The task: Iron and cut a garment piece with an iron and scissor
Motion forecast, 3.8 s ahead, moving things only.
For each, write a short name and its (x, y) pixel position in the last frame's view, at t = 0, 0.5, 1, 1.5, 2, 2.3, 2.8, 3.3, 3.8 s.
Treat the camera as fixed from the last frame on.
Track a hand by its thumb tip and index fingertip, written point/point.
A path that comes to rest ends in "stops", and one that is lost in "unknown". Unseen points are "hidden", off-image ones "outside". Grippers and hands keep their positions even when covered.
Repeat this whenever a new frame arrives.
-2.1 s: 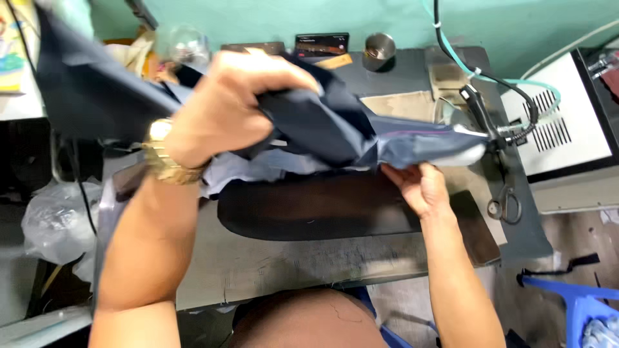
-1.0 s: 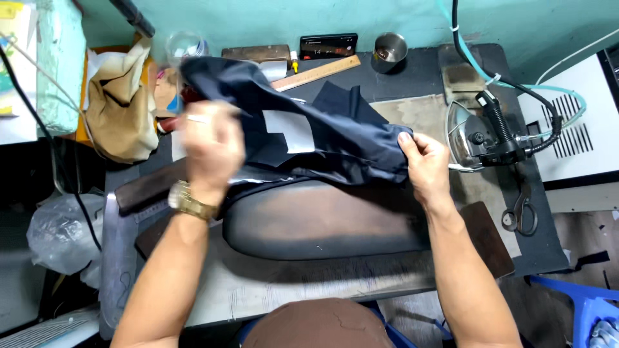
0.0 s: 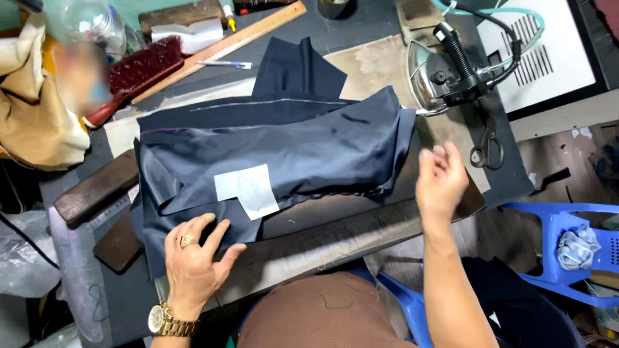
navy garment piece with satin lining: (276, 159) (306, 150) (305, 140) (301, 135) (306, 127) (298, 114) (289, 123) (291, 122) (285, 124)
left hand: (238, 246)/(225, 221) (239, 233)/(233, 215) (286, 187)/(276, 160) (251, 124)/(251, 113) (284, 80)/(280, 73) (279, 109)/(278, 93) (281, 201)/(278, 183) (323, 182)/(315, 154) (295, 196)/(284, 170)
right hand: (424, 152)/(444, 141) (461, 186)/(473, 173) (378, 150)/(383, 132) (339, 194)/(335, 184) (355, 187)/(355, 179) (350, 176)/(352, 164) (350, 203)/(349, 188) (343, 171)/(343, 152) (320, 194)/(315, 178)

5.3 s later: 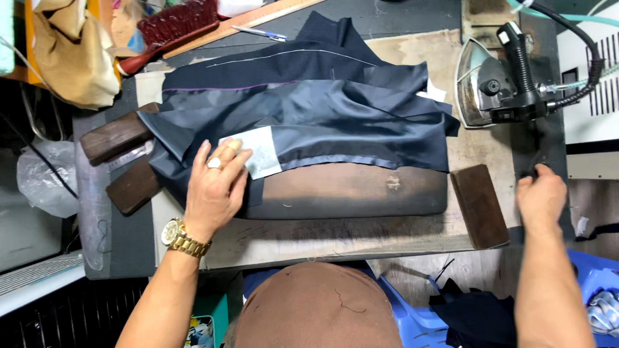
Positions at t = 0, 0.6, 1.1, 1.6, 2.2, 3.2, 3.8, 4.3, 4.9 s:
large tailor's scissors: (537, 159) (386, 281) (280, 238) (287, 242) (305, 240) (335, 237) (347, 242) (355, 243) (545, 211)
left hand: (241, 168)/(250, 153) (248, 175)/(251, 155) (247, 173)/(251, 152) (247, 174)/(251, 153) (252, 173)/(255, 154) (255, 175)/(258, 155) (255, 176)/(259, 155) (255, 178)/(260, 157) (236, 181)/(238, 163)
right hand: (530, 179)/(536, 169) (386, 278)/(384, 267) (278, 276)/(283, 293) (289, 282)/(286, 299) (298, 277)/(298, 285) (329, 270)/(313, 273) (347, 274)/(326, 274) (347, 271)/(334, 272) (518, 224)/(536, 225)

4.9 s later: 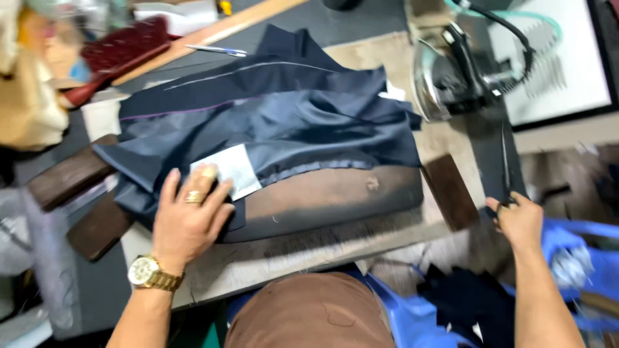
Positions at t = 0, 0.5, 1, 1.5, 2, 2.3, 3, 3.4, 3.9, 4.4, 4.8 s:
large tailor's scissors: (506, 184) (495, 163) (501, 160) stops
flat dark wooden block: (99, 228) (110, 233) (73, 251) (294, 150) (246, 177) (258, 174) stops
flat dark wooden block: (451, 191) (451, 191) (451, 191) (451, 191) (444, 181) (449, 190) (419, 190) (399, 206) (223, 164) (222, 177) (222, 177)
left hand: (222, 200)/(221, 181) (132, 250)/(87, 243) (104, 256)/(58, 257) (304, 174)/(290, 148) (304, 178)/(289, 160) (412, 206)/(425, 187) (375, 221)/(382, 201) (404, 256)/(387, 191) (252, 175)/(219, 156) (324, 168)/(301, 154) (370, 165)/(358, 151)
right hand: (487, 199)/(502, 198) (484, 175)/(486, 169) (312, 180)/(314, 165) (351, 183)/(354, 170) (438, 202)/(454, 180) (441, 206)/(455, 189) (425, 197)/(435, 174) (417, 195)/(392, 179) (370, 165)/(366, 153) (381, 179)/(375, 163) (379, 159)/(372, 152)

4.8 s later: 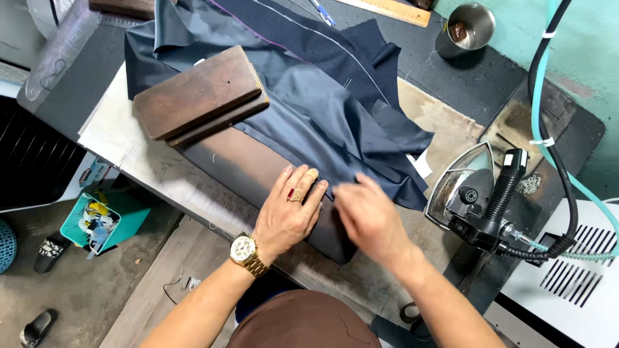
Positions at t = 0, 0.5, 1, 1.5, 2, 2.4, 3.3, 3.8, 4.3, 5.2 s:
navy garment piece with satin lining: (295, 102) (297, 100) (297, 98) (294, 102) (307, 107) (307, 107) (305, 122) (294, 94) (284, 92) (284, 100)
thick narrow wooden block: (121, 7) (121, 7) (121, 7) outside outside outside (344, 115) (339, 114) (325, 92) (332, 112)
left hand: (324, 199)/(326, 179) (330, 205)/(333, 183) (328, 209)/(333, 188) (113, 8)/outside (130, 16)/outside (114, 18)/outside (324, 105)/(327, 96) (303, 164)/(305, 145) (318, 185)/(316, 163) (292, 170)/(287, 149)
right hand: (331, 200)/(332, 189) (330, 134)/(322, 124) (334, 140)/(334, 124) (299, 183)/(303, 175) (308, 192)/(314, 187) (306, 200)/(318, 195) (305, 204)/(315, 199) (331, 174)/(334, 162) (331, 123)/(333, 100) (316, 214)/(320, 205)

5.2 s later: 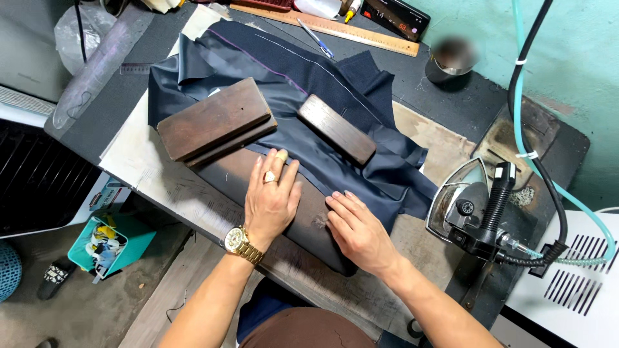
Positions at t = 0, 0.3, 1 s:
left hand: (301, 180)/(296, 162) (301, 181)/(297, 164) (334, 207)/(334, 187)
right hand: (324, 220)/(328, 212) (326, 219)/(330, 210) (352, 179)/(351, 169)

